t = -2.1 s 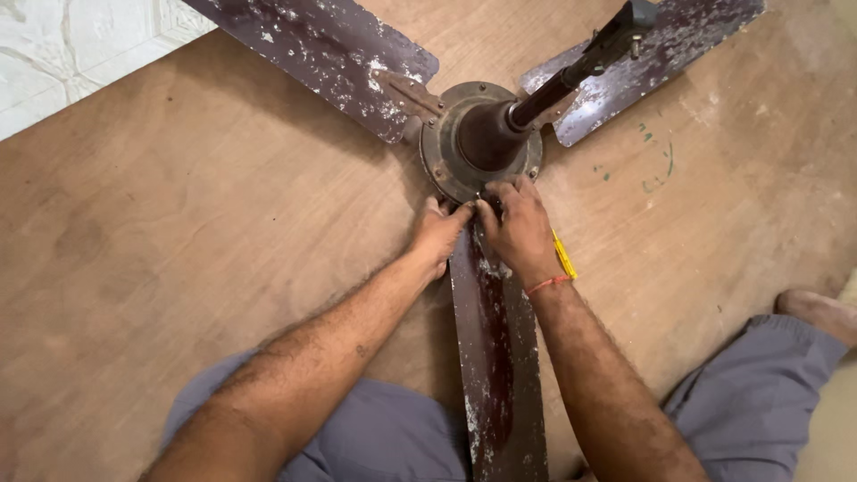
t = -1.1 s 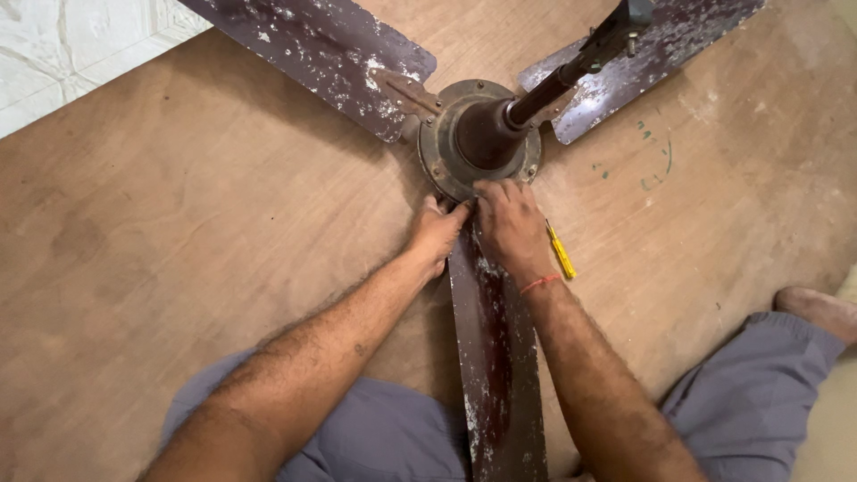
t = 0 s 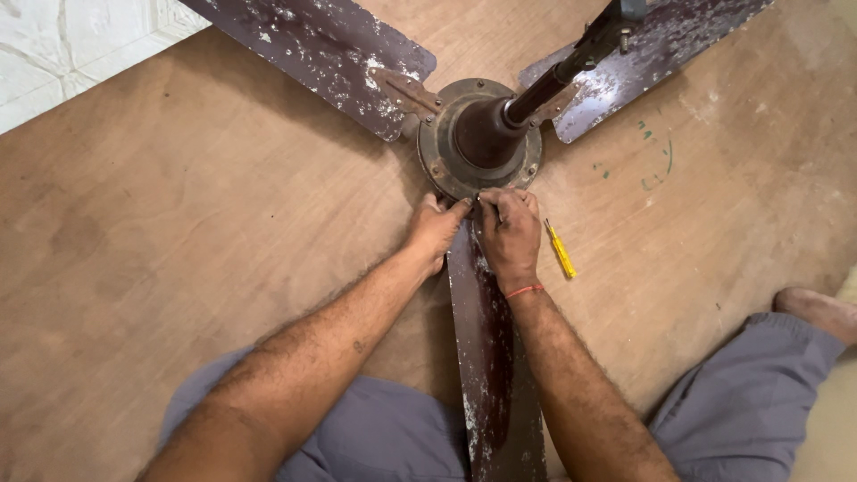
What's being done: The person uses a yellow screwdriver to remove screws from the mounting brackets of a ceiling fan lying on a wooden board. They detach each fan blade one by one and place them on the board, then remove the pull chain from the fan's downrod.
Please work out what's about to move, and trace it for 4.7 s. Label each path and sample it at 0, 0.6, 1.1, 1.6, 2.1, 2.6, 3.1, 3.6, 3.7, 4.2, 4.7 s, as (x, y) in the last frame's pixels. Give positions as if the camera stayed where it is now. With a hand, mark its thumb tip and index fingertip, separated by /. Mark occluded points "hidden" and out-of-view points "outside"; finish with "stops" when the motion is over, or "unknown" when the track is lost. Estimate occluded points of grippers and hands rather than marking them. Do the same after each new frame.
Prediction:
right hand: (484, 202)/(485, 198) (484, 202)/(483, 199) (483, 202)/(482, 197) (481, 202)/(478, 194) (474, 196)/(490, 197) (480, 202)/(483, 195) (477, 200)/(486, 196) (483, 204)/(486, 186) (480, 201)/(484, 195) (489, 196)/(493, 191) (511, 200)/(512, 183)

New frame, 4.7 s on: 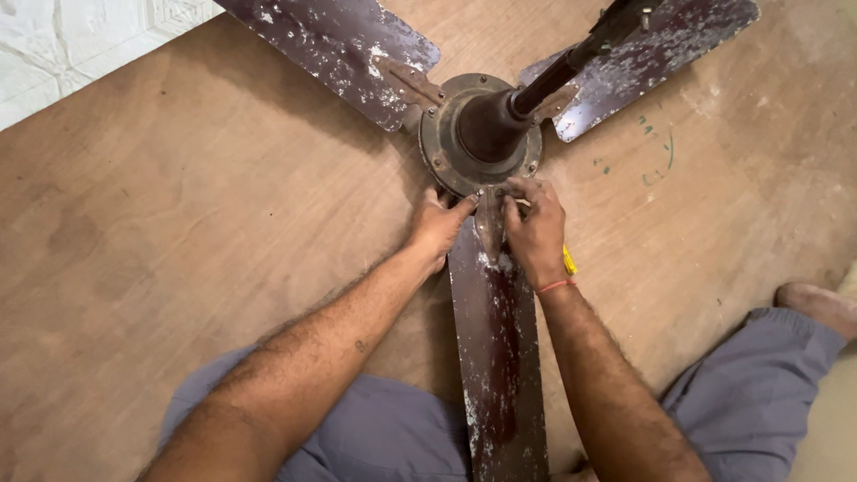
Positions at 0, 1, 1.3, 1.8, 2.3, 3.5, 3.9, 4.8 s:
yellow screwdriver: (568, 257) (564, 234) (563, 229) (521, 199) (516, 197) (512, 196) (502, 193) (493, 198)
right hand: (509, 197)/(511, 179) (550, 225)/(569, 213) (560, 230)/(566, 220) (532, 207)/(531, 198) (524, 193)/(530, 185) (518, 191)/(545, 190) (513, 196)/(514, 185) (505, 193)/(522, 198)

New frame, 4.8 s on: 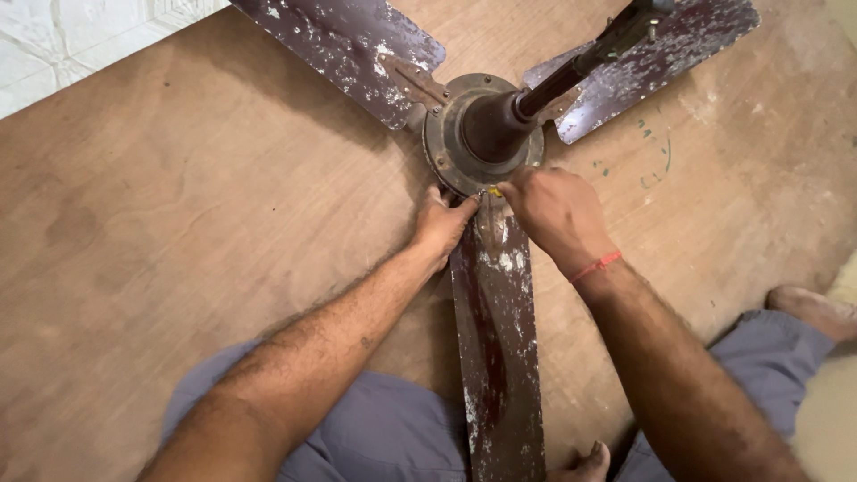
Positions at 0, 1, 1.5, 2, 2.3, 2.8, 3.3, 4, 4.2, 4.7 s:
right hand: (505, 188)/(522, 194) (506, 175)/(516, 171) (509, 184)/(531, 198) (508, 176)/(516, 172) (504, 188)/(521, 166) (507, 182)/(519, 177) (501, 184)/(523, 193) (502, 189)/(521, 189) (501, 192)/(517, 183) (504, 179)/(511, 194)

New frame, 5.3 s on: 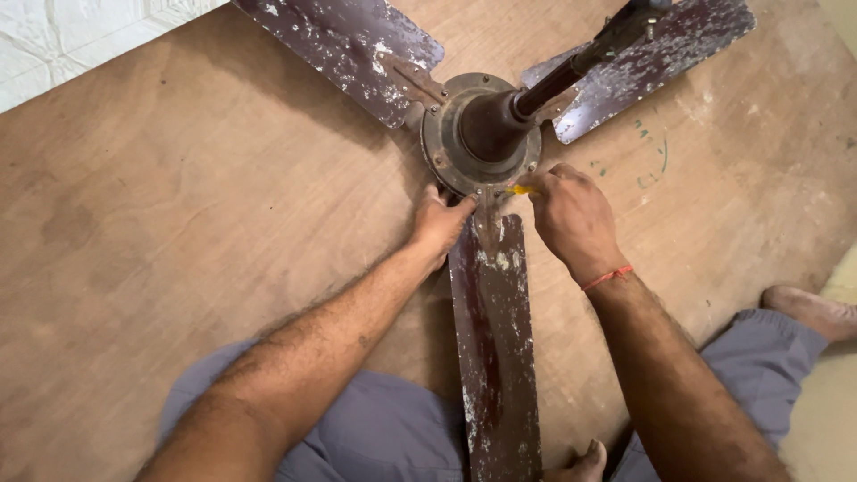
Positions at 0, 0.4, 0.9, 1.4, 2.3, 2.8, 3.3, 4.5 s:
left hand: (475, 197)/(446, 185) (475, 198)/(448, 187) (474, 197)/(450, 188) (475, 197)/(446, 185) (476, 197)/(448, 187) (476, 198)/(447, 186) (477, 196)/(449, 186) (475, 196)/(466, 207)
right hand: (535, 191)/(522, 184) (519, 186)/(541, 186) (522, 176)/(536, 166) (521, 180)/(547, 163) (516, 180)/(540, 182) (518, 185)/(538, 194) (518, 186)/(534, 189) (526, 203)/(536, 196)

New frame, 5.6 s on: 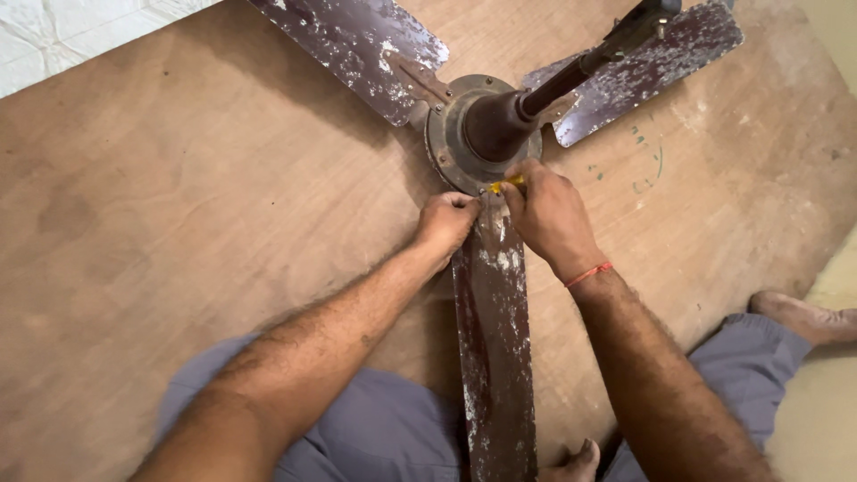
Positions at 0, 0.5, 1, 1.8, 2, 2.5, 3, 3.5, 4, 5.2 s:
left hand: (481, 199)/(479, 210) (482, 202)/(482, 213) (482, 200)/(481, 211) (483, 206)/(482, 212) (483, 207)/(483, 212) (485, 207)/(485, 211) (485, 206)/(483, 210) (487, 206)/(485, 212) (484, 205)/(482, 209) (485, 204)/(482, 185)
right hand: (505, 186)/(514, 174) (511, 182)/(521, 174) (508, 185)/(516, 174) (512, 172)/(507, 175) (508, 183)/(495, 166) (512, 183)/(511, 169) (509, 168)/(519, 164) (506, 178)/(520, 187) (503, 182)/(519, 188) (522, 184)/(537, 194)

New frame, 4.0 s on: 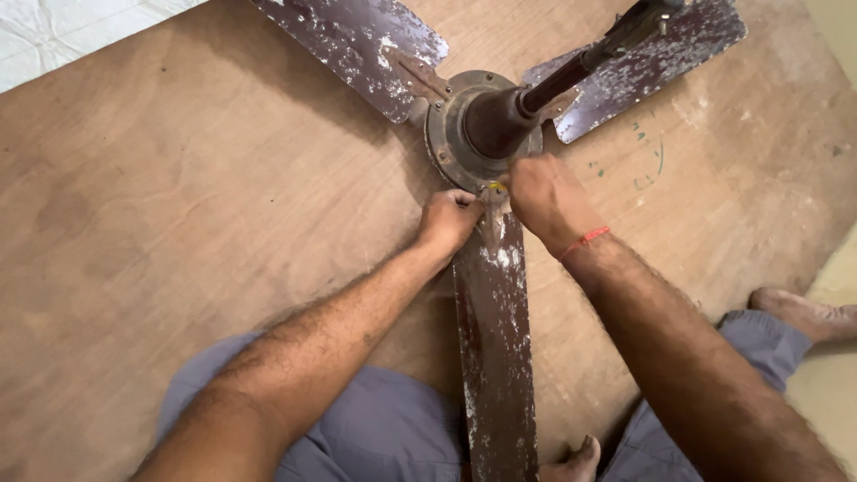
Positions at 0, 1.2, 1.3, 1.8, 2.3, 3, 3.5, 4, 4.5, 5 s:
yellow screwdriver: (498, 183) (516, 190) (516, 189) (514, 190) (515, 188) (512, 186) (514, 180) (517, 173) stops
left hand: (482, 202)/(479, 207) (482, 202)/(480, 183) (481, 202)/(480, 184) (483, 202)/(481, 183) (483, 201)/(479, 184) (483, 201)/(480, 182) (482, 200)/(480, 180) (480, 193)/(452, 182) (476, 247)/(482, 258) (458, 242)/(454, 256)
right hand: (501, 179)/(517, 185) (520, 181)/(534, 191) (519, 181)/(537, 187) (518, 183)/(536, 193) (526, 177)/(529, 185) (525, 177)/(518, 176) (524, 169)/(519, 165) (527, 162)/(528, 155) (527, 157)/(519, 152) (528, 159)/(539, 157)

